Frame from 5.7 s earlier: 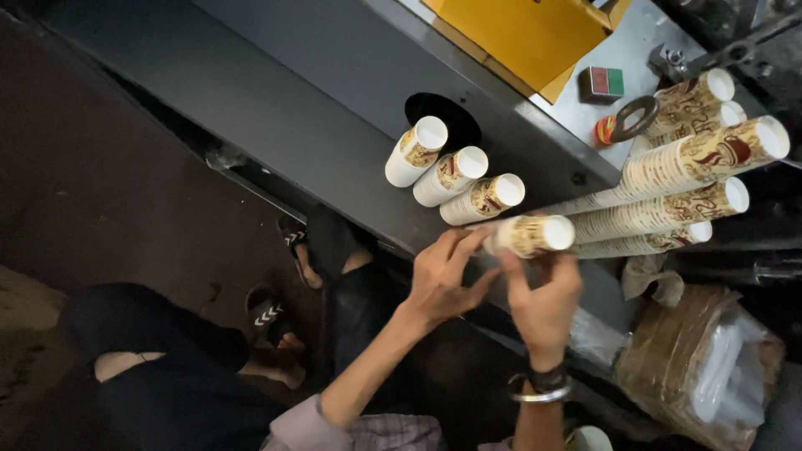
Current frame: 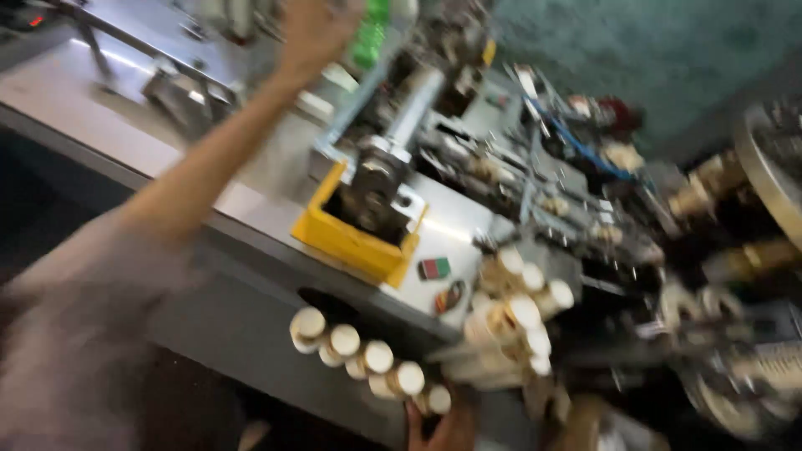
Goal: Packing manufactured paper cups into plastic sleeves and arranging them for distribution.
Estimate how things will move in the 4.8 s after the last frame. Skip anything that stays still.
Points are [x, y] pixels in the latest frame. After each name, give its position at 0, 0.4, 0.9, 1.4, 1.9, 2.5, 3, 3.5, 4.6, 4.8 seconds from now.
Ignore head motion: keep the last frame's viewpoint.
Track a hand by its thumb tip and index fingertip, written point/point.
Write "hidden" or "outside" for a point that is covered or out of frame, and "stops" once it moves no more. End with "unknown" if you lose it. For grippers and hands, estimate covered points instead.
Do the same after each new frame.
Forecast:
stack of printed paper cups: hidden [503, 358] [525, 384] [443, 427] [428, 426] outside [299, 401] [254, 412] stops
stack of printed paper cups: hidden [491, 362] [491, 362] [491, 362] [491, 362] [491, 362] [521, 372] [471, 417] [406, 438] [324, 418]
stack of printed paper cups: hidden hidden hidden hidden hidden hidden hidden hidden [489, 417] [464, 414]
short stack of printed paper cups: [432, 401] [468, 396] hidden hidden hidden hidden hidden hidden hidden hidden
left hand: [357, 10]/[333, 9] outside/[369, 413] outside/[396, 424] [428, 450]/[407, 414] [424, 426]/[398, 401] outside/[383, 424] [318, 405]/[287, 393] [432, 442]/[411, 410] [409, 446]/[383, 423] [339, 419]/[304, 411]
right hand: [410, 432]/[445, 409] [444, 401]/[468, 383] [516, 380]/[562, 370] [427, 441]/[453, 405] [420, 431]/[454, 397] [448, 421]/[483, 398] [518, 359]/[599, 357] [430, 434]/[456, 394] [456, 429]/[494, 407] [436, 428]/[476, 404]

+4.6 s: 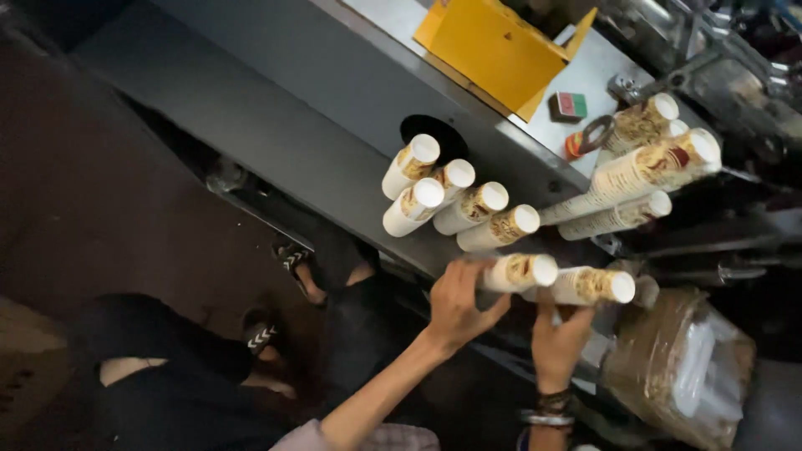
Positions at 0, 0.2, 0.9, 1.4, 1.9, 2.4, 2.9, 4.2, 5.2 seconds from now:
stack of printed paper cups: [516, 272] [442, 238] [406, 210] stops
stack of printed paper cups: [583, 286] [555, 280] [462, 244] [447, 244] [431, 232] stops
stack of printed paper cups: [637, 173] [637, 173] [637, 173] [637, 173] [637, 173] [667, 211] [549, 260] [514, 272] [493, 284]
short stack of printed paper cups: hidden hidden hidden [530, 270] [670, 255] hidden hidden hidden hidden
left hand: [505, 292]/[487, 262] [441, 254]/[417, 234] [457, 262]/[424, 237] [459, 264]/[414, 239] [423, 264]/[408, 247] [429, 274]/[423, 258] [476, 285]/[456, 250] [487, 290]/[465, 264] [300, 325]/[288, 311]
right hand: [547, 290]/[588, 278] [526, 287]/[568, 274] [445, 256]/[468, 221] [498, 271]/[531, 239] [640, 259]/[709, 246] [610, 214]/[713, 224] [483, 281]/[517, 241] [480, 290]/[520, 254] [514, 304]/[564, 282]

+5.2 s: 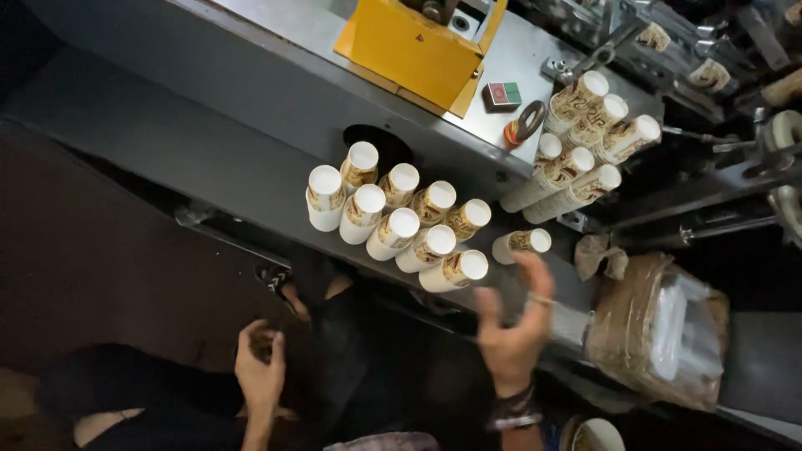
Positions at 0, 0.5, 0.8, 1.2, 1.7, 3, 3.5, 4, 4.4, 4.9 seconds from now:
stack of printed paper cups: [454, 271] [454, 271] [454, 271] [454, 271] [464, 259] [450, 248] stops
short stack of printed paper cups: hidden [539, 278] [480, 279] [478, 277] hidden hidden hidden hidden hidden hidden
bunch of clear plastic sleeves: [570, 326] [570, 326] [570, 326] [570, 326] [570, 326] [306, 364] [253, 364] [198, 364] [234, 353] [364, 385]
clear plastic sleeve: hidden hidden hidden hidden hidden hidden hidden hidden [314, 384] [374, 429]
left hand: [283, 332]/[269, 320] [290, 324]/[286, 318] [292, 324]/[289, 320] [292, 328]/[290, 322] [300, 326]/[297, 321] [321, 367]/[318, 347] unknown
right hand: [478, 283]/[526, 253] [511, 288]/[543, 257] [456, 291]/[489, 279] [454, 289]/[501, 258] [448, 273]/[473, 246] [333, 358]/[332, 340] unknown

